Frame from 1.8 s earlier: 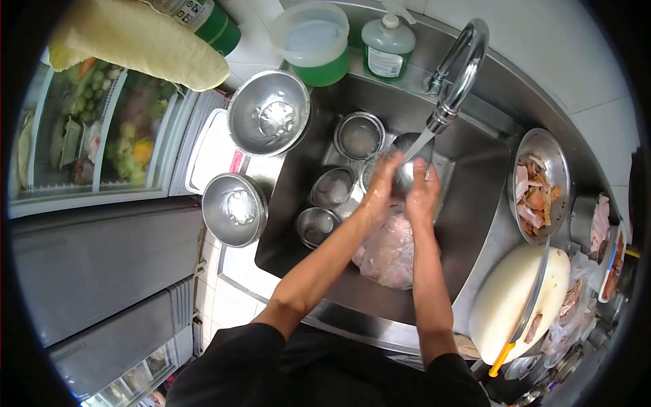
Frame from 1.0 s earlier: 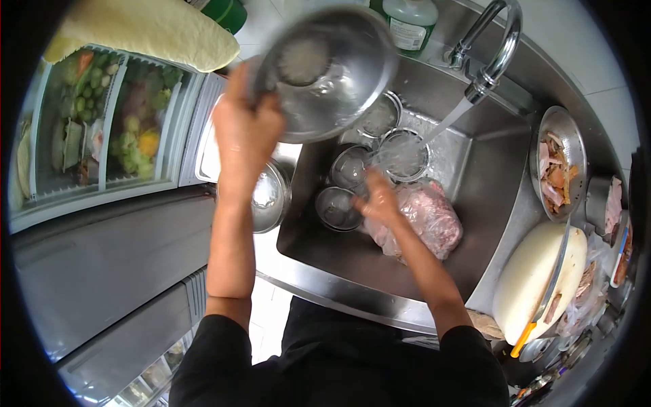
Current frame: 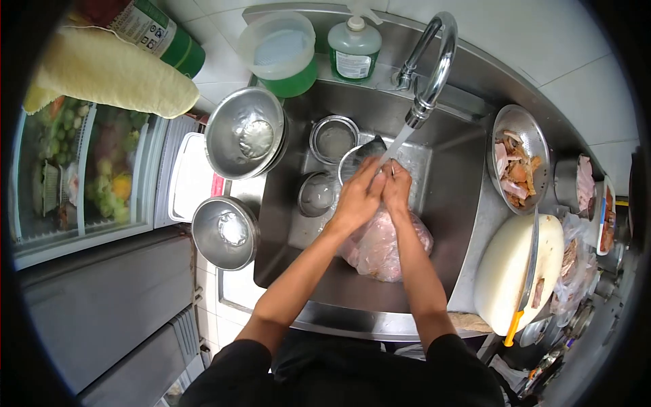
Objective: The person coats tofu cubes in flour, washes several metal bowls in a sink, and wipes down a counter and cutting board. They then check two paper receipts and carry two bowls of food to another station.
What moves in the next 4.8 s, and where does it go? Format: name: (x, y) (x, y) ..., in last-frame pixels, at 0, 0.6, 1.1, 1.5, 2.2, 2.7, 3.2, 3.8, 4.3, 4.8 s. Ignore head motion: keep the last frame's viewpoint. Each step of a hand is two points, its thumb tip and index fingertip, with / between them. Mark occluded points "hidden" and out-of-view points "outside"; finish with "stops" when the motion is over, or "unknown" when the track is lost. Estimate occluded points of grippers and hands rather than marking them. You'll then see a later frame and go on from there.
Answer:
steel bowl: (363, 161) (388, 141) (382, 142) (386, 171) (225, 130) stops
steel bowl: hidden hidden hidden hidden (367, 175) (378, 157) (401, 144) (398, 150) (402, 154) (384, 151)
left hand: (377, 170)/(375, 157) (369, 137)/(382, 138) (369, 153)/(358, 130) (383, 152)/(384, 133) (194, 146)/(191, 142) (356, 162)/(346, 154) (367, 149)/(366, 123) (405, 145)/(389, 131) (375, 149)/(373, 141) (350, 155)/(348, 112)
right hand: (379, 158)/(380, 162) (397, 151)/(391, 149) (378, 190)/(372, 168) (391, 173)/(389, 141) (363, 204)/(362, 196) (360, 193)/(364, 179) (365, 182)/(374, 173) (389, 173)/(387, 175) (378, 167)/(381, 159) (382, 174)/(385, 149)

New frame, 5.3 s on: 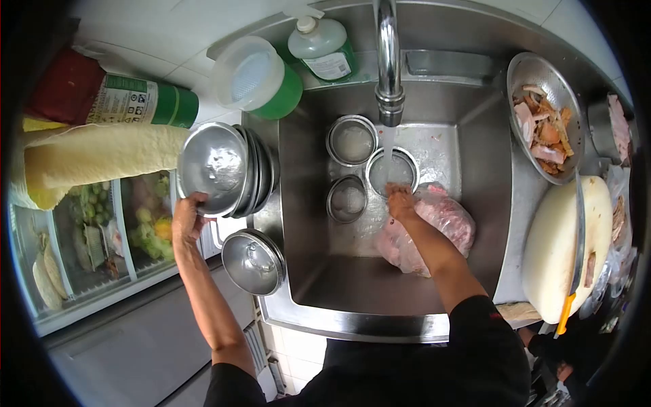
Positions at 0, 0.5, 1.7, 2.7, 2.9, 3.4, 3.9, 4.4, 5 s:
steel bowl: (213, 170) (241, 179) (237, 168) stops
steel bowl: (392, 172) (392, 168) (395, 174) (394, 173) (397, 172) (400, 167) (403, 172) (392, 161) (380, 158)
blue and green sponge: (251, 75) (251, 75) (251, 75) (256, 67) (258, 68) (396, 174) (387, 200) (367, 187) (340, 171)
left hand: (200, 189)/(206, 190) (226, 185)/(226, 183) (397, 145)/(395, 139) (262, 69)/(246, 53) (262, 79)/(244, 58) (402, 173)/(370, 145) (376, 166)/(387, 167) (365, 186)/(352, 190) (352, 173)/(329, 166)
right hand: (388, 204)/(387, 187) (376, 186)/(383, 183) (418, 147)/(400, 160) (409, 156)/(405, 160) (415, 153)/(409, 154) (408, 162)/(399, 160) (405, 166)/(398, 164) (395, 195)/(379, 173) (395, 186)/(375, 175)

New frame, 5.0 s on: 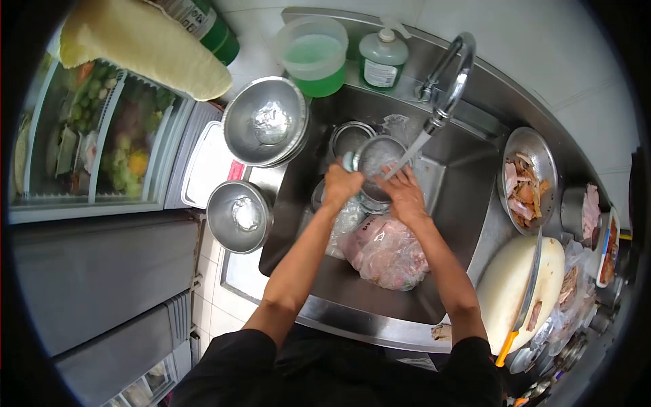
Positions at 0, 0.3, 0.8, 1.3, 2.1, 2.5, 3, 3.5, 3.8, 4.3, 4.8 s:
steel bowl: (382, 166) (386, 214) (230, 222) (238, 219) (238, 219) (238, 219) (238, 219) hidden hidden hidden hidden
steel bowl: hidden (368, 183) (368, 183) (379, 189) (402, 166) (390, 183) (388, 204) (243, 216) (235, 218) stops
blue and green sponge: (349, 163) (335, 186) (318, 244) (320, 229) (340, 189) (352, 167) (339, 201) (329, 227) (310, 237) (303, 242) (303, 241)
left hand: (360, 168)/(338, 156) (339, 181)/(334, 184) (312, 226)/(315, 233) (312, 209)/(325, 214) (385, 170)/(373, 169) (379, 181)/(354, 160) (382, 188)/(385, 190) (319, 215)/(328, 216) (304, 217)/(312, 218) (294, 223)/(303, 223) (293, 224)/(303, 224)
right hand: (390, 193)/(378, 177) (409, 199)/(400, 197) (246, 261)/(236, 252) (365, 212)/(370, 208) (388, 185)/(390, 175) (405, 190)/(404, 179) (411, 181)/(397, 181) (258, 260)/(251, 251) (316, 213)/(315, 200) (326, 217)/(324, 203) (330, 211)/(330, 203)

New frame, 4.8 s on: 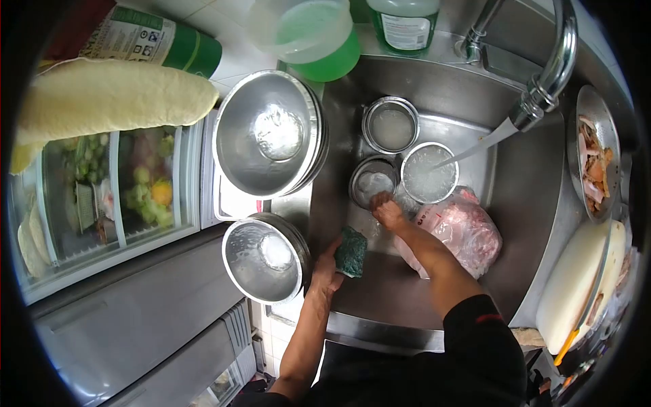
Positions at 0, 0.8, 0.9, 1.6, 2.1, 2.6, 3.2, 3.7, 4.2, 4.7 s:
steel bowl: (373, 183) (449, 162) (465, 163) (448, 155) (437, 177) (441, 142) (450, 188) (262, 264) stops
steel bowl: hidden (372, 178) (372, 178) (372, 178) (372, 178) (372, 178) (372, 178) (372, 178) (376, 180) (422, 167)
blue and green sponge: (351, 252) (449, 126) (479, 142) (447, 156) (422, 167) (453, 148) (418, 214) (372, 251) (350, 259) (385, 197)
left hand: (336, 238)/(348, 234) (464, 131)/(453, 117) (478, 139)/(468, 125) (431, 166)/(418, 158) (428, 183)/(421, 156) (460, 165)/(458, 141) (414, 182)/(423, 181) (361, 242)/(367, 238) (342, 246)/(345, 246) (396, 201)/(385, 182)
right hand: (377, 205)/(376, 196) (466, 157)/(461, 158) (474, 153)/(466, 150) (443, 193)/(447, 171) (451, 177)/(455, 159) (460, 139)/(471, 130) (466, 175)/(463, 168) (277, 319)/(256, 315) (377, 208)/(369, 184) (429, 162)/(434, 157)

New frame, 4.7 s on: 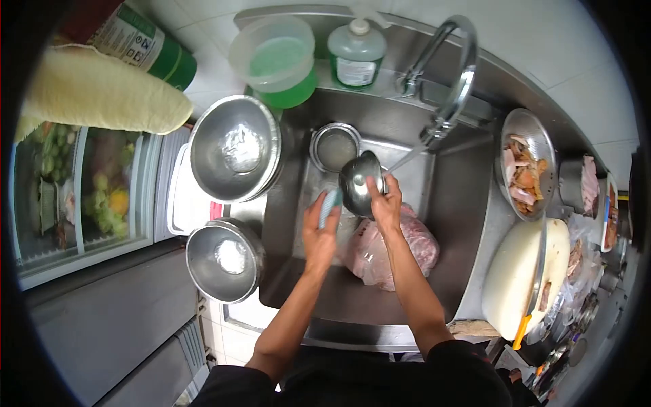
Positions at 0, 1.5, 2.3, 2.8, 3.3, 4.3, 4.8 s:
steel bowl: (361, 183) (360, 198) (373, 216) (241, 150) (229, 148) stops
steel bowl: (355, 192) (355, 192) (355, 192) (355, 192) (369, 189) (406, 189) (380, 180)
blue and green sponge: (330, 207) (361, 183) (337, 237) (325, 261) (309, 243) (413, 152) (337, 182)
left hand: (339, 209)/(330, 194) (363, 198)/(360, 176) (346, 200)/(358, 201) (320, 232)/(323, 231) (301, 227)/(309, 227) (403, 151)/(403, 139) (355, 185)/(349, 182)
right hand: (367, 178)/(372, 174) (385, 216)/(381, 197) (405, 201)/(395, 199) (254, 217)/(252, 198) (350, 206)/(357, 198) (421, 171)/(417, 190) (384, 207)/(386, 203)

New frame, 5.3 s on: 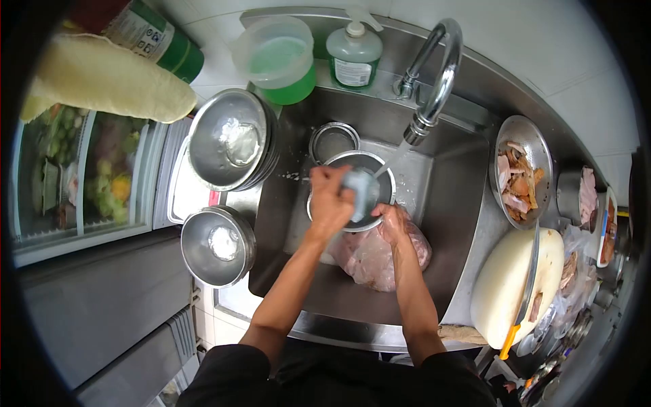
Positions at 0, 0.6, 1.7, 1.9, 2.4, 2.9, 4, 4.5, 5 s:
steel bowl: (351, 191) (358, 194) (240, 135) (224, 138) stops
steel bowl: (353, 205) (353, 205) (353, 205) (353, 205) (335, 199) (366, 171) (373, 189) (365, 190) (352, 221)
blue and green sponge: (360, 192) (376, 189) (325, 225) (317, 230) (303, 244) (373, 173) (350, 176) (379, 213) (326, 246)
left hand: (343, 185)/(341, 166) (370, 193)/(370, 179) (325, 231)/(326, 229) (311, 229)/(312, 228) (300, 228)/(301, 228) (379, 181)/(372, 161) (351, 186)/(341, 164) (381, 216)/(381, 195) (319, 204)/(336, 209)
right hand: (375, 207)/(373, 196) (382, 207)/(388, 178) (250, 219)/(236, 204) (226, 193)/(215, 178) (332, 220)/(329, 205) (378, 174)/(370, 177) (383, 210)/(381, 205) (378, 193)/(393, 180) (374, 201)/(369, 200)

